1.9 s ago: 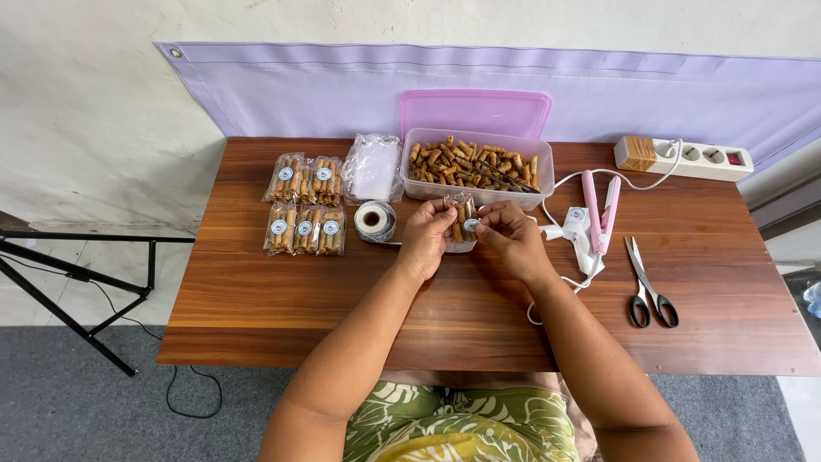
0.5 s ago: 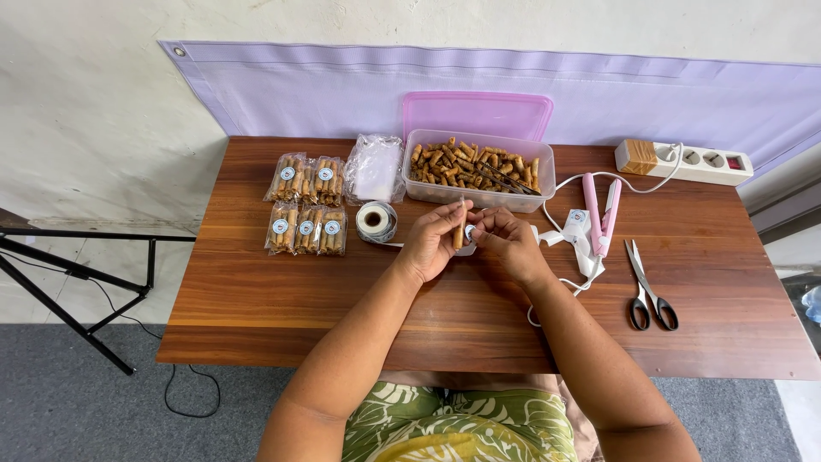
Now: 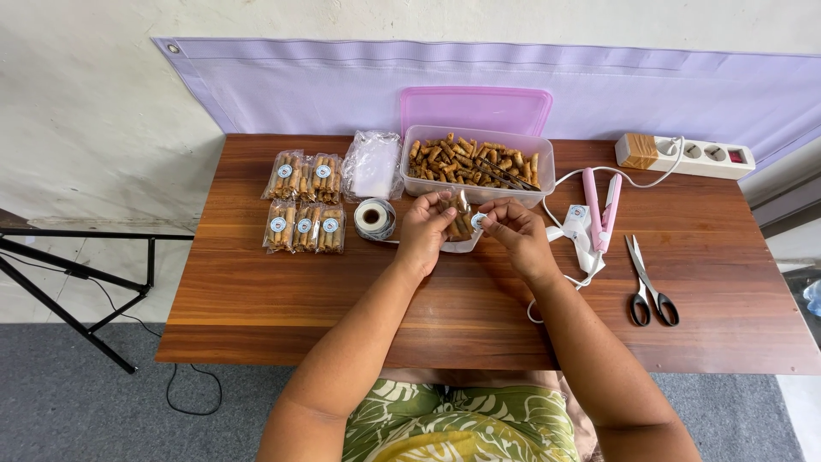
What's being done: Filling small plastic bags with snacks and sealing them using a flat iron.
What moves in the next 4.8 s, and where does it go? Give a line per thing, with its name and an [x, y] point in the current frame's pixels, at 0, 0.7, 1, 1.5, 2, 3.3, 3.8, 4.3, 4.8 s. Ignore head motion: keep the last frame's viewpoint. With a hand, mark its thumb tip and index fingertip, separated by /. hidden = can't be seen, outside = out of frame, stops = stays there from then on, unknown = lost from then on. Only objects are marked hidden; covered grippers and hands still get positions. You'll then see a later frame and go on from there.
left hand: [456, 208]/[450, 193] [459, 211]/[459, 196] [462, 212]/[462, 196] [441, 196]/[451, 191] [462, 224]/[457, 194] [458, 193]/[469, 195] [463, 197]/[470, 203] [466, 197]/[473, 205] [472, 197]/[478, 205]

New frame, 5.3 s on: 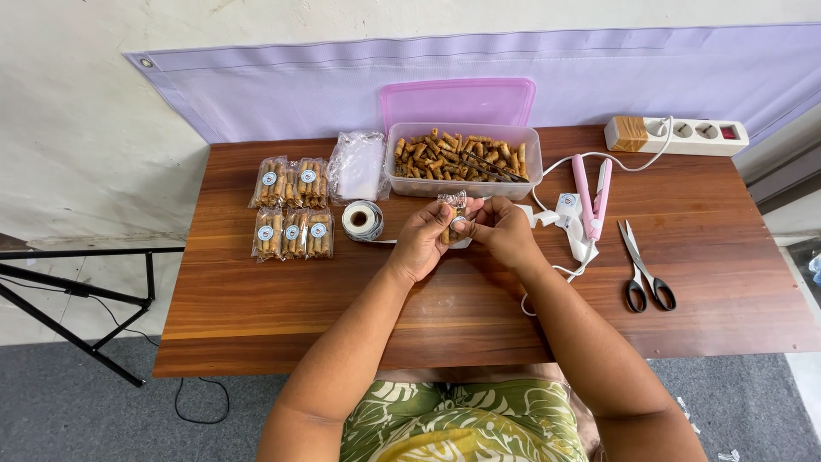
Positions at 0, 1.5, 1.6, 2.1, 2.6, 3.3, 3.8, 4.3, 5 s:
clear bag filled with snack rolls: [453, 218] [460, 215] [460, 214] [461, 212] [464, 211] [463, 213] [455, 212] [457, 214] [372, 209]
round blue and white sticker: [458, 225] [463, 221] [462, 219] hidden hidden hidden [456, 214] [424, 213] [375, 212]
left hand: [455, 198]/[466, 203] [466, 214]/[462, 208] [464, 214]/[460, 207] [469, 222]/[461, 204] [472, 233]/[464, 209] [472, 236]/[462, 211] [455, 212]/[449, 205] [459, 222]/[454, 211] [374, 217]/[357, 198]
right hand: [459, 223]/[476, 222] [467, 207]/[470, 215] [477, 202]/[475, 217] [456, 210]/[460, 216] [462, 211]/[465, 214] [456, 216]/[464, 220] [473, 201]/[463, 215] [462, 223]/[472, 219] [410, 265]/[407, 249]

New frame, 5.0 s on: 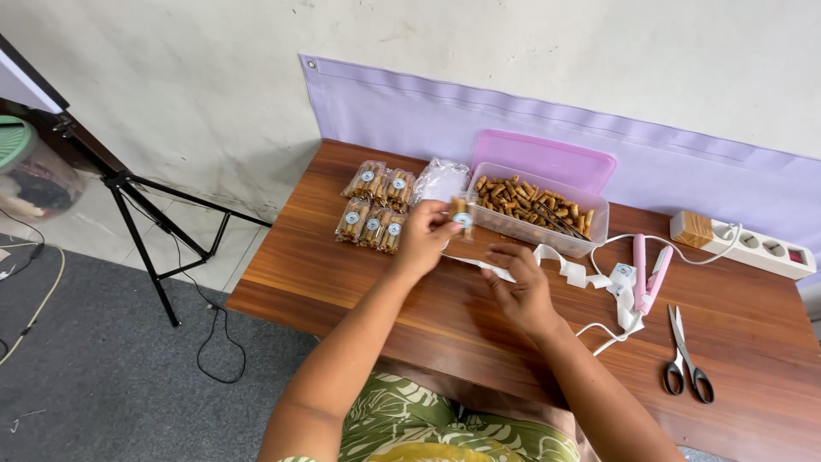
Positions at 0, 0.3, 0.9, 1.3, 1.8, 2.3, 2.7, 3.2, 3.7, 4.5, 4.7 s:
clear bag filled with snack rolls: [460, 218] [370, 215] [370, 220] stops
round blue and white sticker: [462, 221] [371, 220] stops
small clear plastic bag: hidden hidden hidden hidden hidden hidden hidden hidden [437, 223] [477, 239] [485, 242]
left hand: [461, 224]/[450, 206] [366, 220]/[357, 210] [367, 225]/[359, 213] [369, 228]/[360, 219] [395, 214]/[395, 209] [434, 207]/[431, 200] [427, 209]/[424, 200] [430, 211]/[429, 203] [441, 213]/[423, 192] [469, 237]/[464, 220] [474, 241]/[471, 226]
right hand: [483, 271]/[485, 256] [424, 278]/[425, 249] [395, 279]/[400, 249] [395, 279]/[400, 248] [419, 258]/[423, 241] [436, 224]/[433, 210] [433, 212]/[436, 210] [433, 212]/[434, 211] [450, 209]/[446, 210] [501, 244]/[497, 246] [507, 243]/[503, 250]

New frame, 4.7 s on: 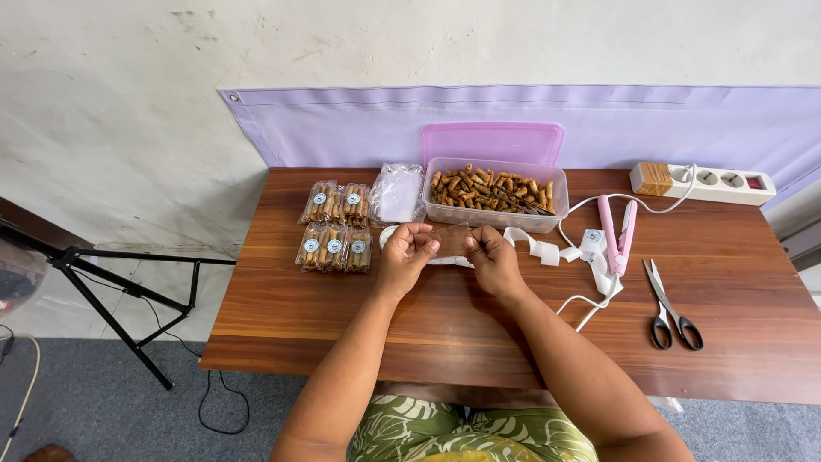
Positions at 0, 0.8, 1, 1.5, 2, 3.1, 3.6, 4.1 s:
small clear plastic bag: [446, 241] [443, 244] [448, 250] [450, 255] [427, 209] stops
small metal tongs: [514, 200] [514, 200] [514, 200] [514, 200] hidden [509, 186] [472, 177] [466, 179]
left hand: [435, 243]/[429, 228] [445, 250]/[438, 236] [444, 248]/[444, 241] [450, 255]/[450, 252] [433, 192]/[423, 203] [428, 201]/[428, 202] [429, 202]/[426, 207] [433, 204]/[430, 209]
right hand: [468, 237]/[466, 246] [464, 241]/[460, 242] [455, 247]/[452, 248] [456, 247]/[456, 246] [503, 208]/[504, 206] [508, 193]/[517, 185] [482, 182]/[478, 175] [489, 182]/[480, 181]

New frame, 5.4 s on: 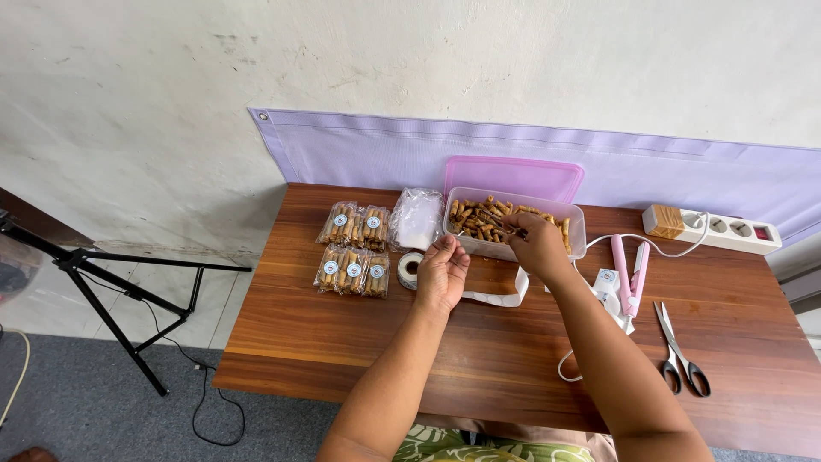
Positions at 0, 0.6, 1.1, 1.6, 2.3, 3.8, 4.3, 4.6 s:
small clear plastic bag: [449, 246] [451, 245] [454, 246] [454, 247] [453, 247] [459, 250] [467, 245] [455, 247]
small metal tongs: [498, 225] [503, 247] [500, 254] [498, 259] stops
small fried snack roll: hidden hidden hidden [475, 246] [475, 249] [472, 250] [457, 244] hidden
left hand: [451, 235]/[448, 238] [445, 231]/[444, 242] [442, 232]/[447, 238] [439, 231]/[446, 237] [443, 233]/[450, 239] [449, 235]/[457, 240] [469, 236]/[468, 239] [449, 233]/[450, 238]
right hand: [510, 239]/[503, 224] [501, 264]/[506, 242] [496, 269]/[501, 247] [495, 273]/[499, 253] [496, 269]/[498, 253] [497, 266]/[496, 254] [495, 269]/[493, 256] [502, 268]/[500, 253]

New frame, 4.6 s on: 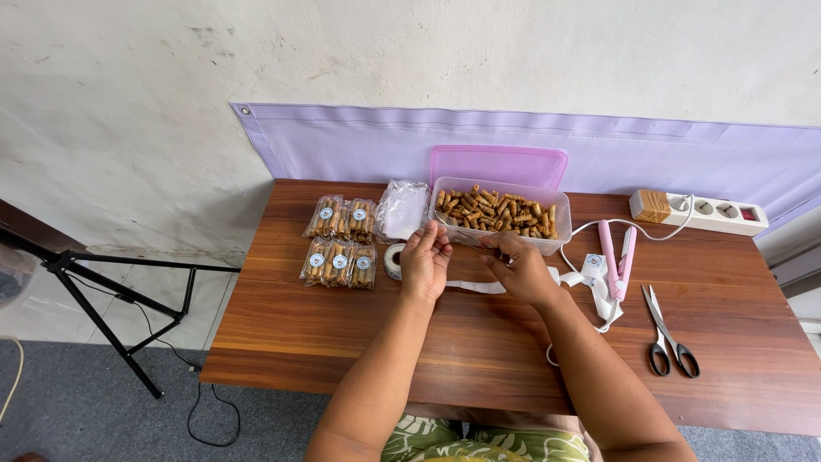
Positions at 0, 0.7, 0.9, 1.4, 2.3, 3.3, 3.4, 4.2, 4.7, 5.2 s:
small clear plastic bag: [437, 235] [423, 234] [422, 234] [425, 234] [425, 232] [440, 235] [443, 236] [421, 231] stops
small metal tongs: [481, 248] [472, 210] hidden hidden [484, 216] [476, 236] [477, 237] [485, 218] [448, 214] [481, 210]
left hand: [432, 221]/[433, 226] [414, 220]/[417, 224] [416, 220]/[418, 225] [418, 221]/[422, 225] [416, 219]/[421, 223] [436, 222]/[434, 228] [444, 224]/[441, 228] [408, 215]/[416, 223] stops
right hand: [485, 255]/[481, 239] [475, 221]/[470, 207] [466, 216]/[460, 210] [479, 211]/[471, 204] [494, 228]/[490, 212] [494, 249]/[487, 234] [492, 250]/[484, 234] [490, 228]/[487, 213] [460, 211]/[454, 205] [486, 217]/[485, 207]

